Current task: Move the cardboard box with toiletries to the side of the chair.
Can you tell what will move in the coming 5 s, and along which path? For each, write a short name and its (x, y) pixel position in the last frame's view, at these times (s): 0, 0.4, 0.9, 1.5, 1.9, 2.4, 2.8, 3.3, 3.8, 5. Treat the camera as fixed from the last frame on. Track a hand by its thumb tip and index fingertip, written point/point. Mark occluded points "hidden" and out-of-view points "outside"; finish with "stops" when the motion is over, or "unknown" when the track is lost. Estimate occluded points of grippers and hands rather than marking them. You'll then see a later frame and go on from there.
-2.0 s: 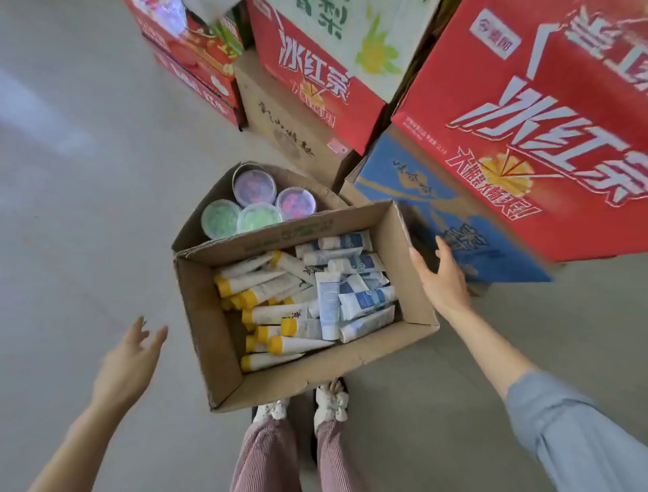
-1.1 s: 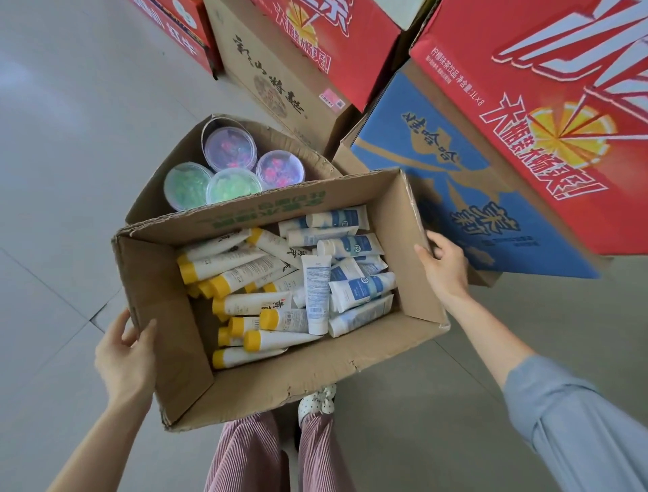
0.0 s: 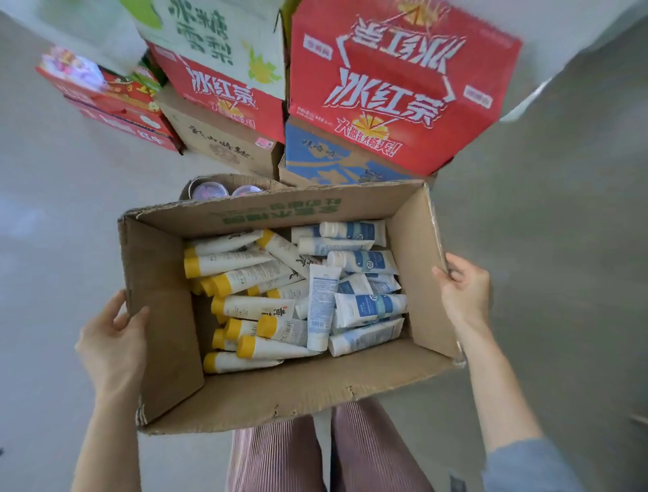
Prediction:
open cardboard box of toiletries: (292, 302) (317, 360) outside outside outside outside outside hidden hidden hidden
left hand: (148, 303)/(122, 284) (155, 267)/(147, 222) (323, 314)/(343, 276) outside outside outside outside unknown
right hand: (434, 269)/(442, 253) (517, 414)/(536, 396) outside outside outside outside unknown

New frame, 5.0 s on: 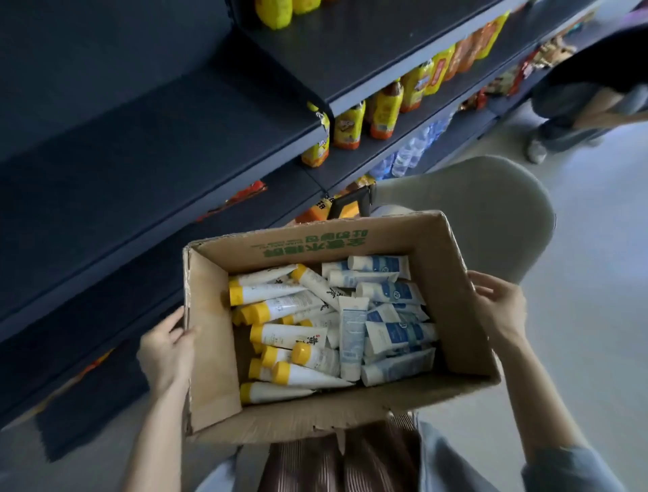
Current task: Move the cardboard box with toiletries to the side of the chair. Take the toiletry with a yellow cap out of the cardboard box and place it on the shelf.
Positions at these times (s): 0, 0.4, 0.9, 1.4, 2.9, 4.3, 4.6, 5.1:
open cardboard box of toiletries: (336, 325) (344, 298) (376, 267) (383, 271) (391, 272) stops
white tube with yellow cap: (309, 377) (309, 377) (309, 377) (309, 377) (359, 319) (298, 251) (282, 246) (277, 247)
white tube with yellow cap: (265, 292) (265, 292) (265, 292) (265, 292) (265, 292) (265, 292) (265, 292) (327, 230)
left hand: (200, 330)/(183, 308) (233, 290)/(221, 271) (292, 266)/(280, 252) (303, 264)/(289, 252) (306, 252)/(312, 248) (304, 236)/(300, 235) (293, 229)/(297, 225) (287, 226)/(288, 224)
right hand: (463, 284)/(463, 274) (459, 277)/(462, 269) (472, 254)/(475, 248) (476, 266)/(481, 256) (348, 289)/(345, 295) (317, 256)/(328, 251) (339, 250)/(353, 258) (327, 257)/(341, 244)

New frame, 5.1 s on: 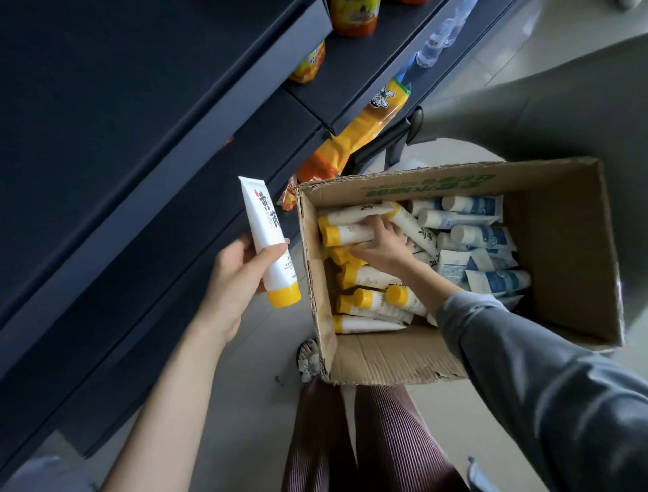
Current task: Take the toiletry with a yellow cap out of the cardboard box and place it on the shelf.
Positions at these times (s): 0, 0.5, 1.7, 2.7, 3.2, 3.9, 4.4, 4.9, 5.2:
white tube with yellow cap: (269, 242) (283, 254) hidden hidden hidden hidden hidden hidden hidden
left hand: (280, 244)/(281, 233) (293, 254)/(293, 241) unknown
right hand: (348, 247)/(365, 218) (359, 257)/(367, 231) unknown

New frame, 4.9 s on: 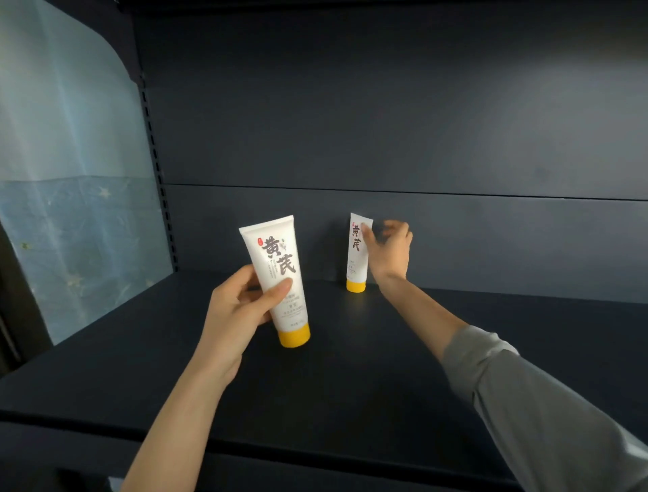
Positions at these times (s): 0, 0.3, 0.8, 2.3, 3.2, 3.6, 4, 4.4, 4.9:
white tube with yellow cap: (279, 281) (351, 265) (406, 281) (381, 254) (382, 255) (382, 255) (382, 255) hidden hidden
left hand: (288, 284)/(283, 262) (359, 270)/(357, 247) (412, 286)/(398, 248) (264, 352)/(237, 297) (336, 444)/(306, 354) outside/(407, 429) outside outside outside
right hand: (363, 223)/(382, 224) (385, 226)/(362, 239) (396, 310)/(394, 283) (370, 268)/(393, 256) outside outside unknown

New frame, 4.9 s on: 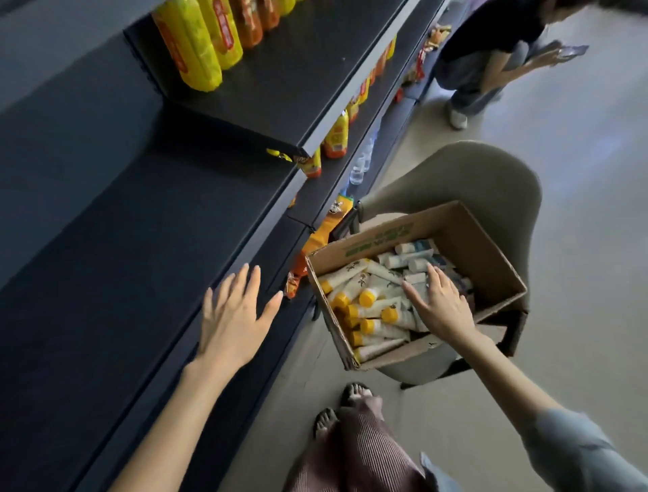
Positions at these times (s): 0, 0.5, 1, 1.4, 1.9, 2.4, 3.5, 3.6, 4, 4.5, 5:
white tube with yellow cap: (384, 292) (379, 295) (380, 301) (376, 276) (353, 271) (330, 267) (296, 269) (298, 271) (294, 288) (177, 367) hidden
white tube with yellow cap: (343, 275) (343, 275) (343, 275) (343, 275) (343, 275) (343, 275) (343, 276) (343, 277) (351, 271) (310, 279) hidden
left hand: (278, 292)/(254, 260) (323, 264)/(309, 247) (324, 276)/(316, 259) (333, 267)/(326, 252) (349, 264)/(345, 254) (334, 260)/(330, 254) (299, 261)/(298, 260) (300, 263)/(300, 261) (297, 281)/(296, 274) (180, 366)/(182, 342) unknown
right hand: (403, 282)/(427, 261) (369, 285)/(383, 285) (365, 291)/(373, 294) (377, 281)/(368, 283) (363, 279)/(340, 277) (351, 275)/(333, 277) (345, 266)/(353, 268) (346, 269)/(354, 270) (357, 268)/(357, 267) (305, 261)/(305, 255) unknown

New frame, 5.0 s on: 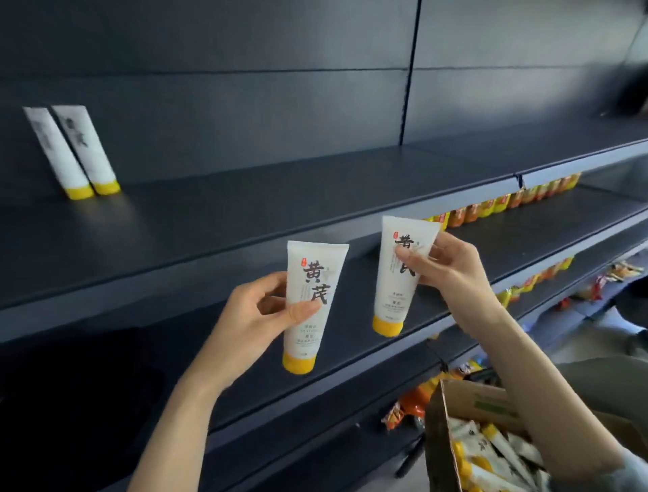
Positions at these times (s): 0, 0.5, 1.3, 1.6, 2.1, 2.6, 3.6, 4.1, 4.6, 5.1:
white tube with yellow cap: (309, 306) outside outside outside outside outside outside outside (50, 165) (59, 163)
white tube with yellow cap: (401, 275) (204, 182) (135, 147) (130, 146) (120, 146) (106, 143) stops
left hand: (318, 305)/(322, 281) outside outside outside outside outside outside outside outside outside
right hand: (399, 250)/(396, 241) (203, 153)/(197, 146) (127, 126)/(129, 123) (122, 127)/(129, 128) (122, 161)/(137, 150) (133, 126)/(139, 116) outside outside (39, 185)/(66, 161) (49, 185)/(77, 165)

